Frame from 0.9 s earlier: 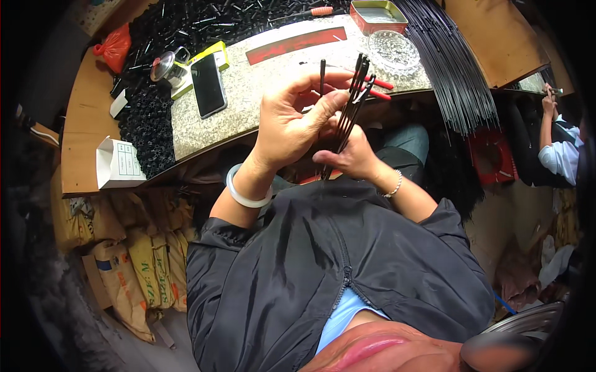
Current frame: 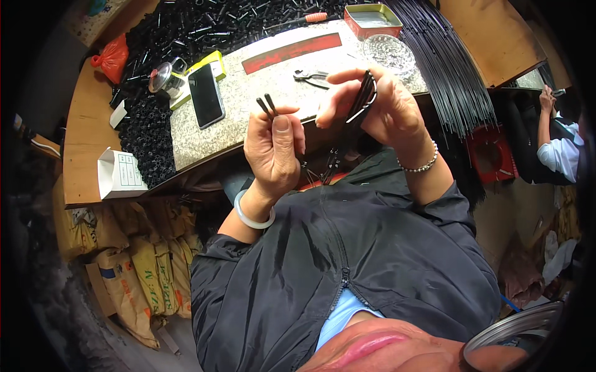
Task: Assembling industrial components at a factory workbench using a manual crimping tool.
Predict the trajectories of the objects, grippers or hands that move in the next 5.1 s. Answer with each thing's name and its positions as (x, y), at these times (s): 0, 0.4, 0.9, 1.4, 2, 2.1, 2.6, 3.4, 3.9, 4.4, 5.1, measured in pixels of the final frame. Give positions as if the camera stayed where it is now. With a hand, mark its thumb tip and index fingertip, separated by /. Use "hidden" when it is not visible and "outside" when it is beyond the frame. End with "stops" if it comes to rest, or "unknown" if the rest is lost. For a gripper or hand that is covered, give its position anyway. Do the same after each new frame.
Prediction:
bundle of black umbrella ribs on a wire: (352, 121) (345, 130) (341, 167) (365, 195) (368, 188) (364, 176) (348, 141) (348, 141) (368, 180) (381, 185) (359, 133)
single black umbrella rib: (271, 118) (258, 112) (261, 114) (275, 150) (251, 179) (270, 157) (316, 131) (323, 151) hidden hidden hidden
single black umbrella rib: (277, 114) (261, 111) (303, 126) (303, 126) (303, 126) (303, 126) (303, 126) (303, 126) (335, 125) (261, 164) (325, 121)
left hand: (281, 121)/(290, 110) (267, 110)/(275, 100) (269, 118)/(264, 95) (277, 154)/(280, 131) (274, 176)/(273, 163) (283, 159)/(282, 150) (316, 139)/(318, 122) (327, 151)/(327, 134) (346, 107)/(357, 94) (284, 161)/(286, 131) (325, 136)/(328, 120)
right hand: (392, 76)/(327, 76) (409, 106)/(320, 97) (421, 139)/(399, 136) (461, 238)/(454, 260) (479, 215)/(464, 238) (476, 199)/(463, 216) (400, 129)/(343, 117) (389, 132)/(336, 103) (477, 200)/(443, 216) (487, 211)/(479, 229) (410, 118)/(352, 106)

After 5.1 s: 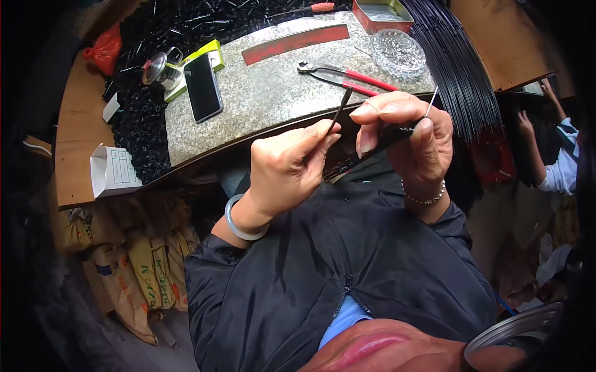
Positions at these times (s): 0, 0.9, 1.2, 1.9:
bundle of black umbrella ribs on a wire: (377, 146) (363, 144) (360, 143) (355, 150)
left hand: (332, 138)/(337, 122) (329, 138)/(330, 119) (329, 137)/(330, 118) (188, 121)/(182, 110)
right hand: (434, 134)/(371, 113) (412, 123)/(350, 101) (407, 121)/(346, 99) (454, 118)/(392, 73)

